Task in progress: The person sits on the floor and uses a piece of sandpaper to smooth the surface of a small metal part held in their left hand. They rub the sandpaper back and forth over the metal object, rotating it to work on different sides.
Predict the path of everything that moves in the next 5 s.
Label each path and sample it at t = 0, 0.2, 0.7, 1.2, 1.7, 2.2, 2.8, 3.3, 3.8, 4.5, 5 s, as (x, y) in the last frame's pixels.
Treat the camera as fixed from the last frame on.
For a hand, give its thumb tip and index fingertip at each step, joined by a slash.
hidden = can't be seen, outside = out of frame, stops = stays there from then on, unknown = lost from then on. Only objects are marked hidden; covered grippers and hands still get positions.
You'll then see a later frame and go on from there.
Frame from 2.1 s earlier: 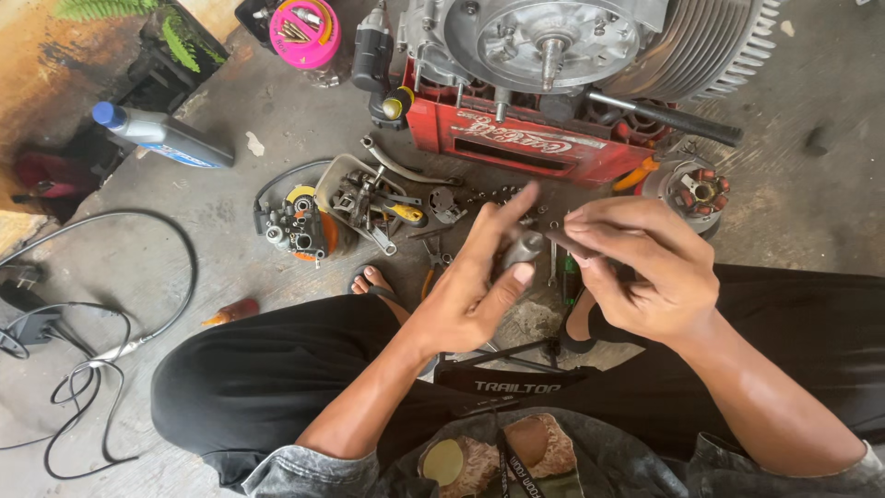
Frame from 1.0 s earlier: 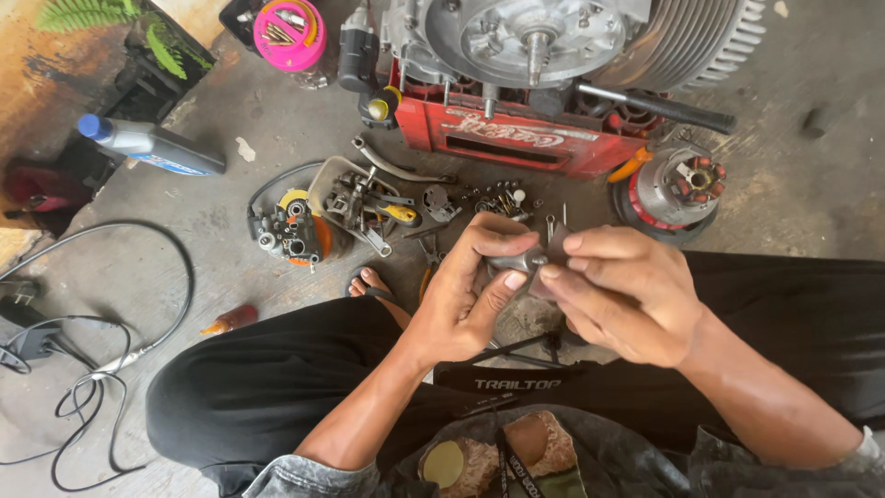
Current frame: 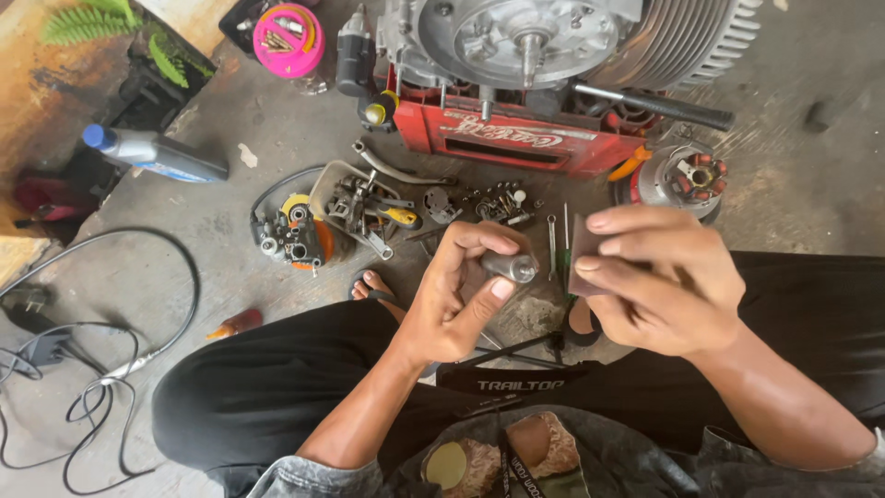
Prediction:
folded brown sandpaper: (586, 256) (576, 253) (559, 251) (565, 252) (561, 254) (567, 246) (571, 245) (568, 246) (570, 249) (572, 247) (562, 257)
left hand: (506, 283)/(507, 255) (501, 283)/(503, 254) (506, 275)/(517, 251) (510, 274)/(523, 252) (510, 272)/(519, 252) (512, 273)/(521, 253) (516, 273)/(529, 254) (509, 275)/(533, 251) (506, 277)/(535, 254) (504, 277)/(537, 257) (503, 273)/(525, 252)
right hand: (581, 274)/(593, 261) (575, 272)/(584, 230) (548, 279)/(550, 254) (544, 270)/(584, 271) (538, 276)/(576, 278) (543, 276)/(576, 271) (547, 272)/(579, 275) (544, 277)/(576, 278) (547, 276)/(579, 279) (548, 271)/(587, 276) (542, 282)/(576, 284)

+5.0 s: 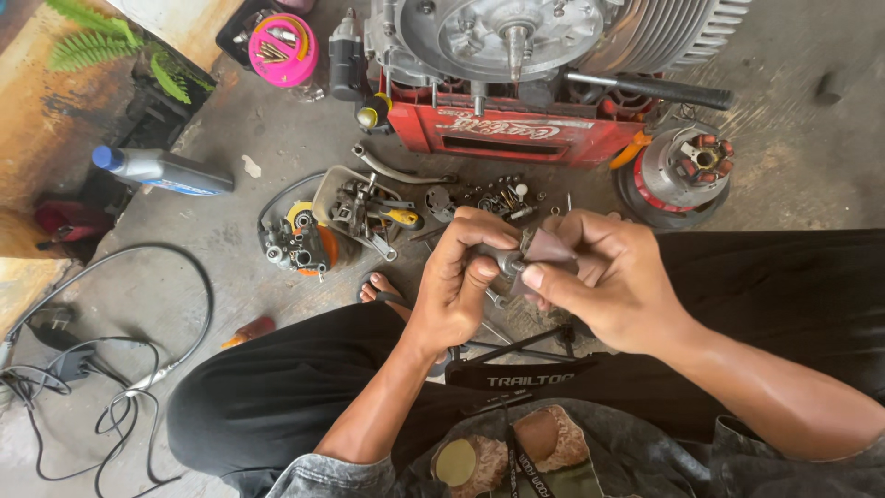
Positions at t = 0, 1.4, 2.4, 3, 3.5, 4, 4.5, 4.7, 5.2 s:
left hand: (485, 268)/(509, 246) (482, 266)/(518, 258) (496, 275)/(515, 253) (490, 278)/(517, 256) (490, 277)/(519, 261) (492, 275)/(518, 268) (512, 283)/(520, 255) (506, 283)/(521, 256) (498, 281)/(522, 258)

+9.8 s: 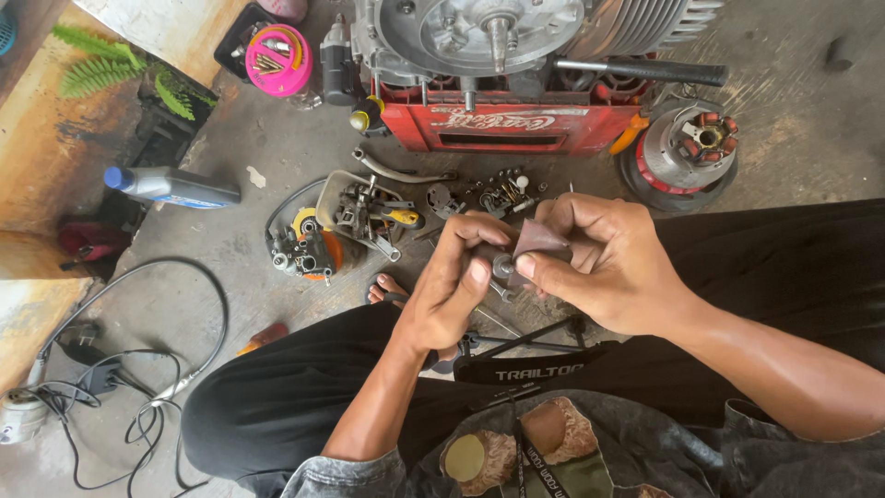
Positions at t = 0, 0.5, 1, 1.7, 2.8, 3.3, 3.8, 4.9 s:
small cylindrical metal part: (495, 260) (496, 259) (494, 258) (496, 261) (497, 266) (496, 268) (492, 273) (481, 283)
folded brown sandpaper: (539, 242) (538, 245) (541, 239) (534, 254) (541, 246) (537, 250) (525, 259) (515, 271)
left hand: (482, 267)/(503, 245) (496, 270)/(505, 247) (488, 269)/(506, 246) (485, 272)/(512, 249) (477, 269)/(507, 255) (475, 269)/(508, 258) (469, 248)/(494, 259) (454, 248)/(486, 272)
right hand: (523, 263)/(563, 261) (522, 274)/(557, 271) (522, 262)/(560, 259) (518, 280)/(548, 272) (523, 272)/(559, 270) (519, 278)/(563, 273) (508, 283)/(550, 278) (498, 297)/(537, 293)

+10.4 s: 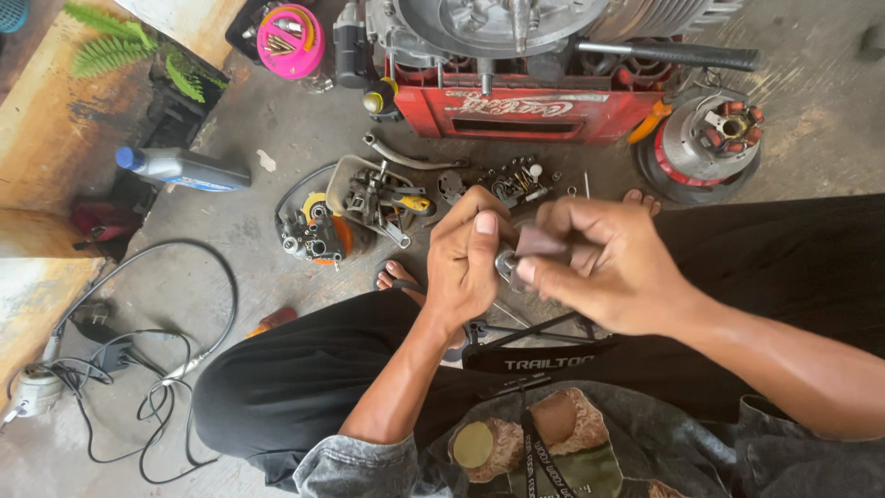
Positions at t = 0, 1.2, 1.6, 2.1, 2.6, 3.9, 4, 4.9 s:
small cylindrical metal part: (503, 260) (502, 258) (504, 259) (506, 261) (493, 254) (486, 258) (486, 259) (476, 263)
folded brown sandpaper: (541, 242) (538, 239) (540, 235) (541, 245) (530, 235) (512, 233) (512, 238) (503, 249)
left hand: (487, 215)/(514, 249) (478, 215)/(505, 244) (481, 217)/(505, 246) (488, 218)/(510, 251) (464, 216)/(501, 242) (460, 215)/(477, 248) (458, 213)/(481, 246) (444, 215)/(467, 254)
right hand: (521, 273)/(559, 269) (517, 267)/(555, 263) (523, 257)/(563, 256) (526, 274)/(564, 268) (534, 250)/(523, 211) (514, 251)/(522, 227) (517, 259)/(518, 238) (504, 269)/(511, 242)

